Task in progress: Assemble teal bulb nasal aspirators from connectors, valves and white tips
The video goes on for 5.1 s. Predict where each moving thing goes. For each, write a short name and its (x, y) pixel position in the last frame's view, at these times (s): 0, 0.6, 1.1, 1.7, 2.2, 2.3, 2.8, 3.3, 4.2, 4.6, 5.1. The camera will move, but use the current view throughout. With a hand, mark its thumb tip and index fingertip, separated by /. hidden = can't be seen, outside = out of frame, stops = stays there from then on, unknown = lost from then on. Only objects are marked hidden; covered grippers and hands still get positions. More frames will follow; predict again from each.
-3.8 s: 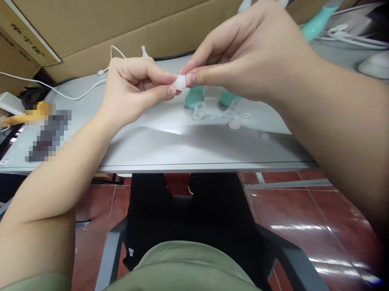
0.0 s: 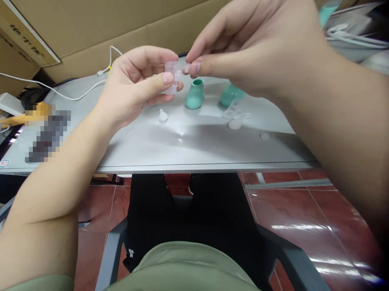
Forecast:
clear plastic connector: (172, 78) (173, 77) (175, 78) (176, 79) (174, 82) (174, 78) (175, 84) (175, 85) (216, 30) outside outside
small white valve cap: (185, 70) (182, 75) (182, 77) (181, 80) (177, 80) (176, 74) hidden hidden hidden outside hidden
teal bulb: (194, 95) (194, 95) (194, 95) (194, 95) (194, 95) (194, 95) (194, 95) (194, 95) (194, 95) (209, 81) (183, 44)
left hand: (178, 82)/(175, 60) (183, 73)/(177, 61) (181, 81)/(181, 60) (186, 79)/(183, 62) (181, 69)/(184, 56) (180, 68)/(184, 57) (179, 81)/(184, 67) (178, 84)/(185, 67) (201, 90)/(197, 68) (203, 91)/(207, 85) (183, 65)/(184, 23)
right hand: (183, 76)/(188, 61) (183, 73)/(182, 66) (179, 77)/(182, 68) (176, 82)/(181, 74) (180, 82)/(170, 67) (182, 80)/(174, 68) (181, 84)/(181, 79) (178, 81)/(177, 80) unknown

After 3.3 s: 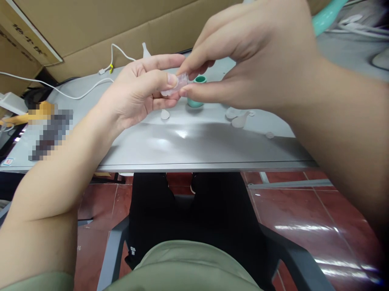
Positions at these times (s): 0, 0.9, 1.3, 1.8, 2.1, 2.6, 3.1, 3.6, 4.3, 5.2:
clear plastic connector: (175, 85) (213, 33) outside outside (228, 5) (202, 33) (199, 46) (198, 55) (197, 60) (196, 63)
small white valve cap: hidden hidden outside outside outside (206, 26) (205, 42) (201, 50) (201, 56) (199, 61)
teal bulb: (196, 94) (196, 94) (205, 85) (177, 51) (171, 58) (166, 60) (162, 61) (164, 66) (165, 68) (167, 69)
left hand: (178, 83)/(186, 66) (202, 90)/(199, 67) (204, 90)/(209, 83) (184, 64)/(185, 20) (179, 78)/(182, 25) (186, 71)/(183, 54) (183, 69)/(185, 58) (185, 73)/(187, 61) (187, 78)/(187, 64) (192, 87)/(184, 63)

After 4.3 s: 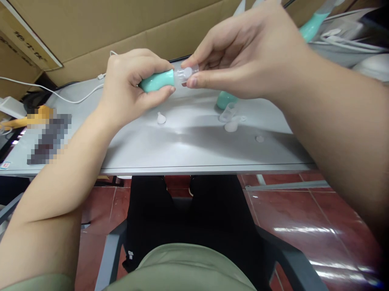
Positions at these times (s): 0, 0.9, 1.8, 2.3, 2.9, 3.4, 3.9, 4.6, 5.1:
white cone tip: (161, 119) (161, 119) (161, 119) (161, 119) (167, 118) (182, 68) (183, 54) (186, 64) (186, 68)
clear plastic connector: (185, 75) (185, 77) (185, 77) (157, 30) (166, 54) (165, 66) (169, 66) (172, 69) (173, 72)
small white valve cap: (188, 72) (188, 76) (185, 75) (150, 25) (161, 48) (163, 62) (166, 61) (169, 66) (171, 69)
teal bulb: (157, 81) (159, 81) (162, 83) (146, 68) (146, 70) (146, 79) (148, 80) (146, 78) (150, 80)
left hand: (177, 90)/(177, 78) (181, 97)/(175, 76) (183, 92)/(182, 75) (160, 31)/(154, 49) (170, 64)/(161, 67) (172, 80)/(162, 75) (171, 86)/(164, 73) (172, 84)/(169, 72) (176, 85)/(174, 75)
right hand: (182, 86)/(182, 71) (184, 90)/(184, 77) (181, 90)/(182, 77) (170, 106)/(170, 99) (169, 116)/(167, 120) (183, 68)/(188, 52) (187, 57)/(190, 40) (183, 75)/(184, 58) (186, 69)/(188, 64)

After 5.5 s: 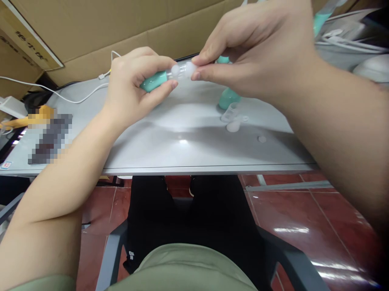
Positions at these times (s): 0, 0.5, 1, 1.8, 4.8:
white cone tip: (190, 69) (189, 73) (188, 65) (172, 60) (184, 63)
small white valve cap: (175, 70) (177, 73) (174, 66) (169, 77) (177, 78)
teal bulb: (154, 81) (157, 85) (155, 80) (182, 94) (186, 102)
left hand: (183, 89)/(180, 72) (181, 86)/(183, 76) (180, 81)/(180, 72) (198, 76)/(176, 76) (191, 125)/(193, 125)
right hand: (189, 71)/(194, 67) (189, 77)/(192, 72) (187, 67)/(193, 61) (207, 44)/(195, 50) unknown

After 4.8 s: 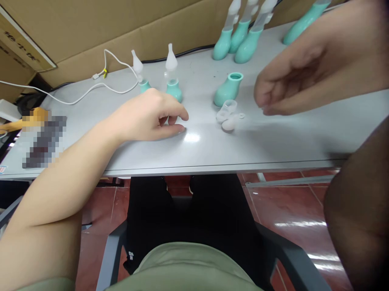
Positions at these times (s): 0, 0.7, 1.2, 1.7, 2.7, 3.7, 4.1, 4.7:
white cone tip: (229, 124) (229, 124) (188, 104) (172, 76) (180, 77) (180, 79) (180, 83) (183, 85)
small translucent valve disc: hidden hidden hidden (204, 71) (186, 74) (185, 78) (182, 84) (186, 85)
left hand: (182, 126)/(184, 125) (182, 125)/(186, 123) (187, 106)/(196, 99) (177, 77)/(178, 75) (187, 80)/(173, 80) (190, 88)/(174, 82) (186, 101)/(174, 85) (189, 103)/(175, 87)

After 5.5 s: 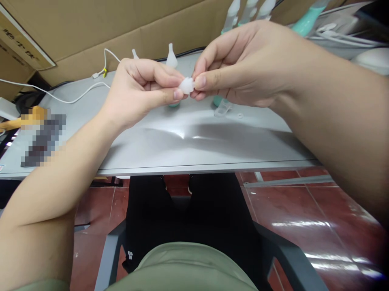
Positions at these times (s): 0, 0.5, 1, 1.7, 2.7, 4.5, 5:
white cone tip: (186, 86) (181, 77) (182, 81) (187, 89) (192, 98) (182, 120) (182, 120)
small translucent valve disc: (193, 84) (187, 76) (188, 80) (192, 88) hidden hidden hidden
clear plastic connector: (223, 108) (223, 108) (223, 108) (223, 108) (223, 108) (212, 76) (200, 60)
left hand: (191, 100)/(176, 88) (187, 92)/(172, 81) (185, 96)/(177, 84) (190, 93)/(178, 98) (194, 101)/(190, 102) (223, 78)/(209, 76) (199, 62)/(203, 43)
right hand: (188, 96)/(195, 81) (185, 80)/(188, 77) (187, 79)/(189, 80) (180, 98)/(193, 84) (207, 76)/(210, 62) unknown

